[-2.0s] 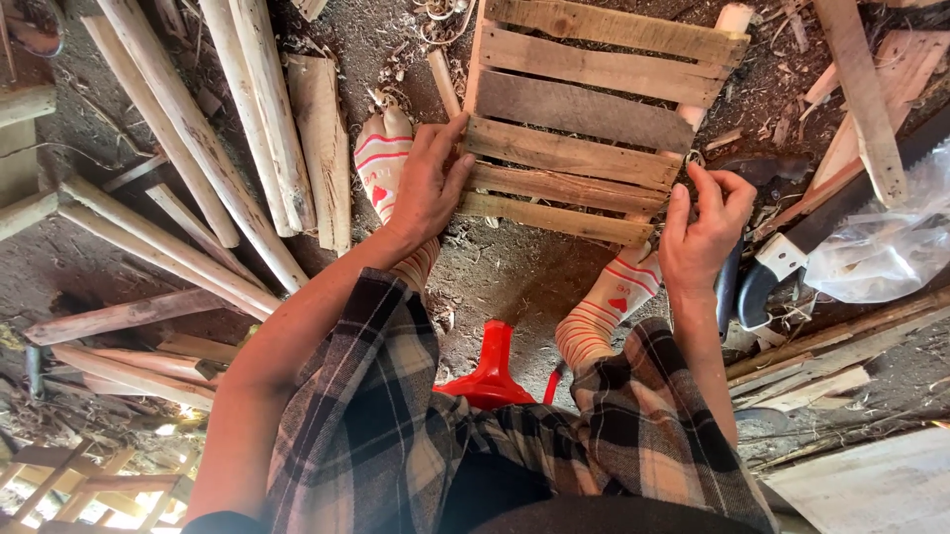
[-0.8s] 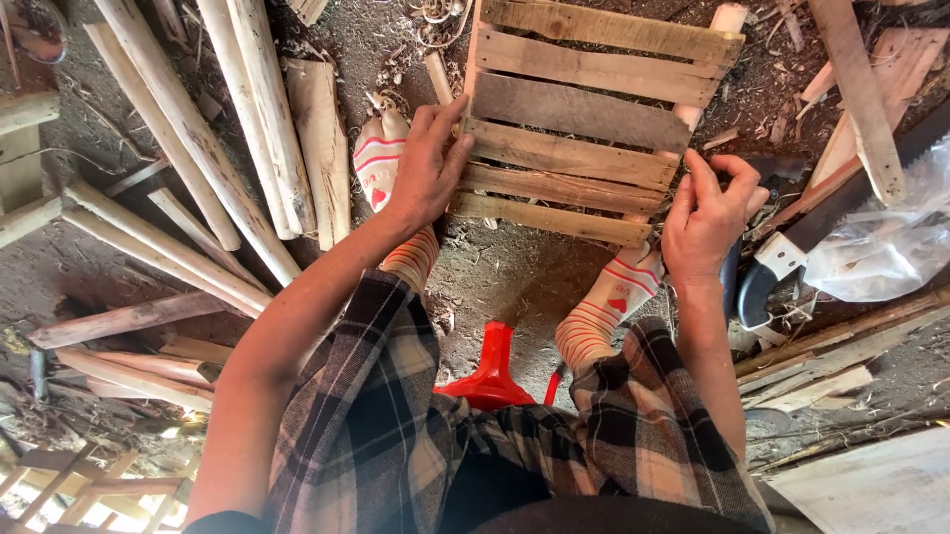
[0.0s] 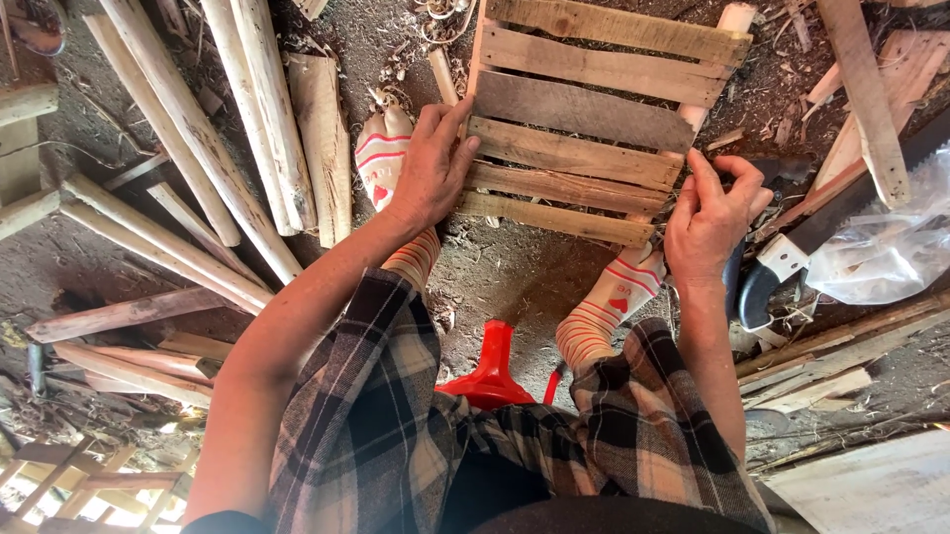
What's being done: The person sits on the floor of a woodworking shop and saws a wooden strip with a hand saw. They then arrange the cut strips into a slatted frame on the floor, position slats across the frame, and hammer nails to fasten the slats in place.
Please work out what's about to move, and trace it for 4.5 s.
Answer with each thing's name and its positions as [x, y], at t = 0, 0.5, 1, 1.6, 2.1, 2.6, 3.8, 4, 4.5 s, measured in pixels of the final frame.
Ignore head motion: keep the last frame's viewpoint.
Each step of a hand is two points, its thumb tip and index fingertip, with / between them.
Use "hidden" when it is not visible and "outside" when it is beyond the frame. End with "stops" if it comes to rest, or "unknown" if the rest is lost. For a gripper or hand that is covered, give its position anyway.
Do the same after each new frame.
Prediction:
clear plastic bag of nails: [888, 240] [888, 240] [888, 240] [888, 240] [888, 240] [888, 240] [916, 229] stops
left hand: [474, 137]/[469, 95] [474, 137]/[469, 95] [464, 123]/[467, 99] [457, 120]/[466, 99] [451, 110]/[456, 109] [441, 77]/[438, 97] [442, 88]/[439, 95] stops
right hand: [694, 178]/[687, 152] [693, 179]/[690, 152] [692, 178]/[687, 156] [698, 173]/[691, 153] [767, 254]/[780, 243] [870, 258]/[930, 255] [858, 257]/[867, 252] [867, 256]/[885, 248] [854, 257]/[866, 255]

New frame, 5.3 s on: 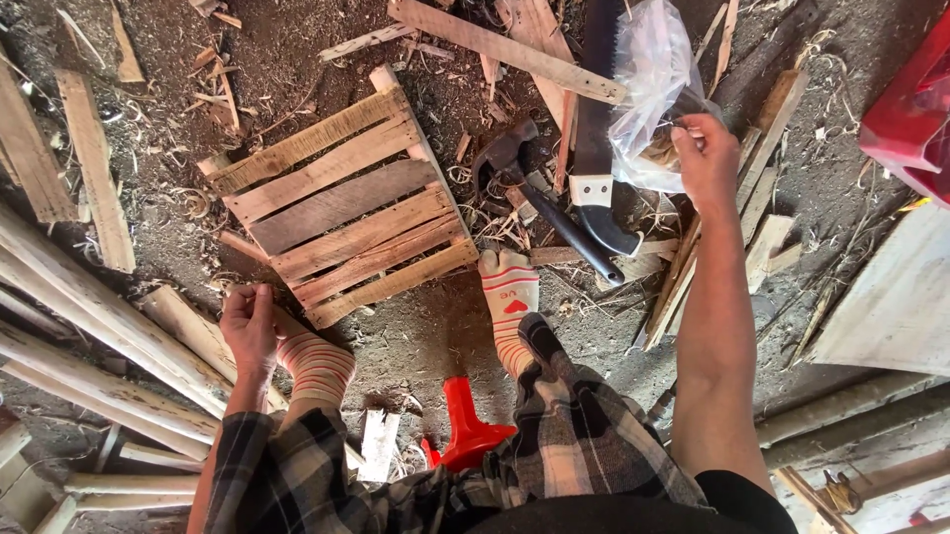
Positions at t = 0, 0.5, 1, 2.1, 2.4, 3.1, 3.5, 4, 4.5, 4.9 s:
clear plastic bag of nails: [661, 98] [658, 100] [658, 101] [666, 102] [667, 103] [669, 102] [673, 107] stops

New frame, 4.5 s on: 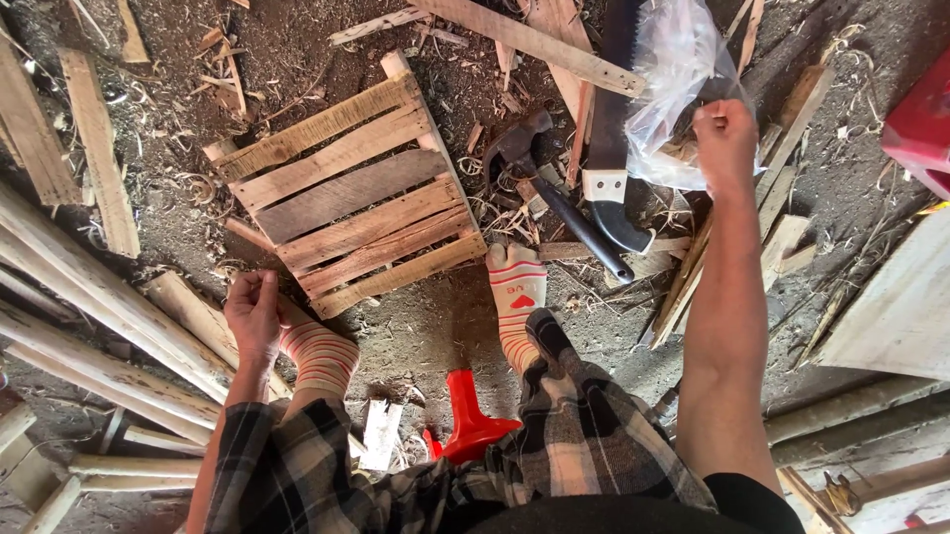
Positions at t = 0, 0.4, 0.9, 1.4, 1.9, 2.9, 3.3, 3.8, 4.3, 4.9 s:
clear plastic bag of nails: [684, 95] [689, 97] [690, 95] [694, 94] [692, 99] [689, 82] [676, 74] [686, 94] stops
left hand: [269, 276]/[273, 279] [270, 276]/[272, 279] [267, 275]/[268, 276] [270, 275]/[271, 276] [271, 277]/[275, 280] [269, 282]/[270, 281] [266, 296]/[272, 296] stops
right hand: [697, 119]/[699, 114] [693, 125]/[702, 121] [677, 129]/[689, 128] [705, 116]/[713, 113] [662, 128]/[676, 113] [673, 119]/[677, 118] [693, 107]/[692, 99] [465, 132]/[459, 128] [431, 121]/[419, 116] [467, 109]/[465, 109]

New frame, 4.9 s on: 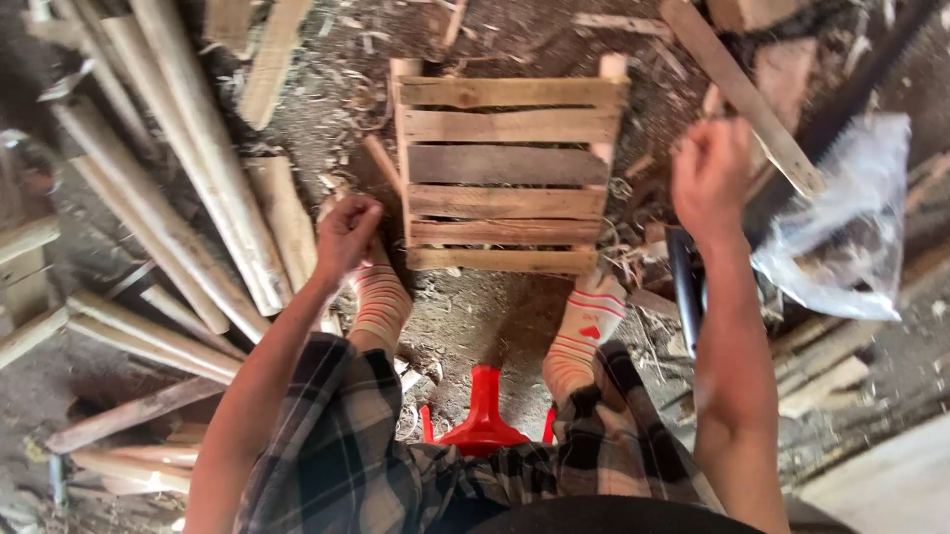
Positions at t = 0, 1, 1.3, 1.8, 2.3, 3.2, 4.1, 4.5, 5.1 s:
left hand: [376, 213]/[380, 209] [356, 107]/[353, 105] [395, 54]/[393, 51] [414, 43]/[402, 50] [376, 43]/[387, 29] [568, 118]/[594, 102] [624, 136]/[641, 108] [625, 134]/[639, 109] [620, 139]/[629, 122]
right hand: [692, 145]/[691, 144] [720, 265]/[718, 271] [584, 321]/[588, 313] [571, 309]/[575, 307] [577, 305]/[581, 307] [654, 273]/[660, 271] [667, 253]/[698, 240] [667, 251]/[699, 238] [675, 245]/[691, 239]

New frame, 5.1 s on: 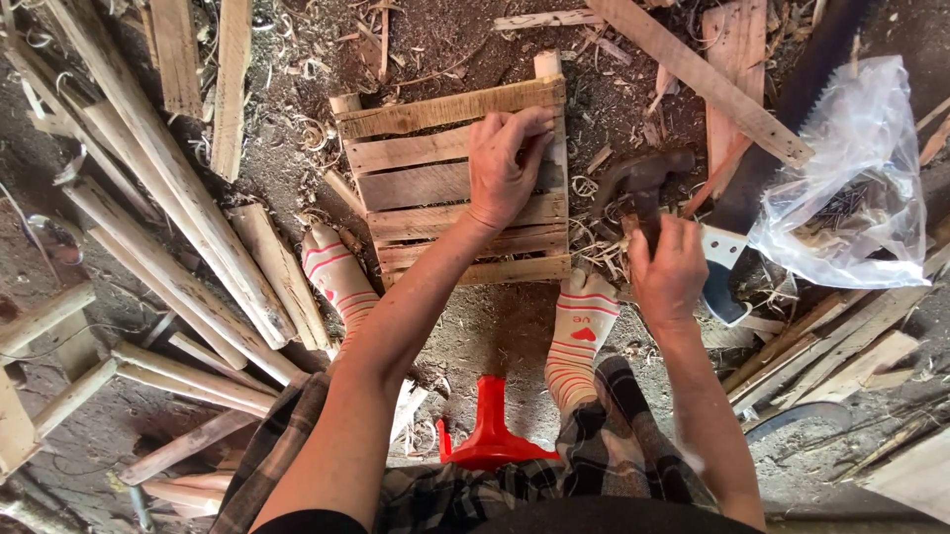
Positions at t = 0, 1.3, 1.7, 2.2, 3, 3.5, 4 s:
claw hammer with black handle: [656, 237] [559, 220] [577, 216] [573, 216] stops
left hand: [551, 131]/[550, 113] [527, 136]/[506, 93] [514, 146]/[507, 121] [522, 175]/[513, 134] [535, 184]/[520, 134] stops
right hand: [638, 227]/[652, 219] [543, 213]/[549, 200] [557, 213]/[568, 203] [553, 209]/[561, 195] [548, 207]/[552, 197] [546, 206]/[548, 192] [550, 207]/[555, 198]

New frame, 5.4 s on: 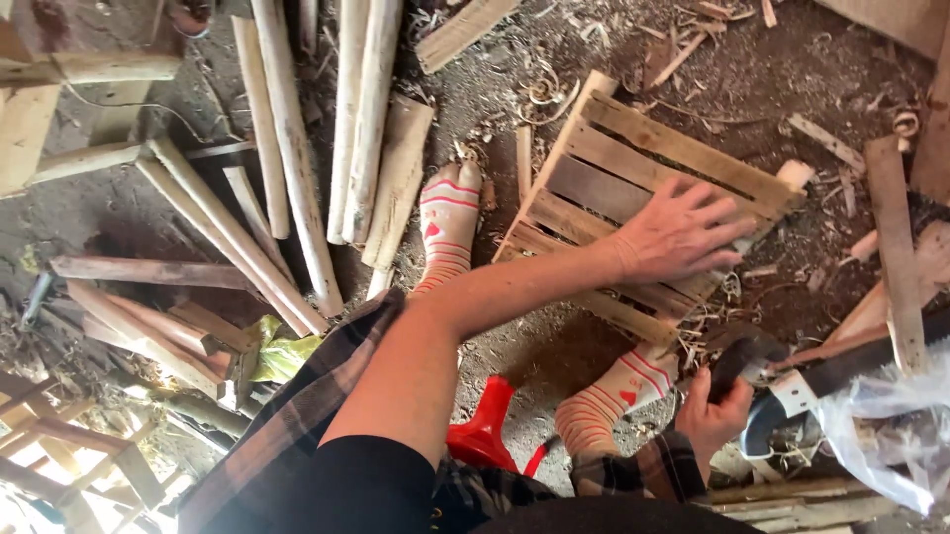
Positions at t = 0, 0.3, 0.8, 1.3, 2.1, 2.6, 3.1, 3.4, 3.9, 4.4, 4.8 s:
claw hammer with black handle: [712, 393] [717, 385] [717, 378] [721, 369] [717, 377] [718, 376] [711, 374] [716, 370] [717, 368] [717, 368] [720, 360]
flat wooden strip: [469, 28] [469, 28] [469, 28] [527, 20] [444, 34] [432, 31] stops
left hand: [735, 257]/[748, 217] [537, 208]/[558, 177] [459, 83]/[457, 56] [467, 55]/[459, 45] [485, 87]/[489, 54] [480, 91]/[477, 95] [495, 107]/[490, 106] [495, 78]/[513, 56] [513, 79]/[509, 75] [503, 55]/[516, 42] [505, 55]/[509, 47]
right hand: [708, 371]/[716, 376] [711, 366]/[719, 368] [711, 361]/[718, 366] [715, 355]/[722, 364] [718, 357]/[728, 356] [717, 354]/[728, 356] [714, 352]/[724, 355] [713, 350]/[722, 354] [715, 348]/[724, 350] [715, 348]/[726, 348] [715, 345]/[737, 339]

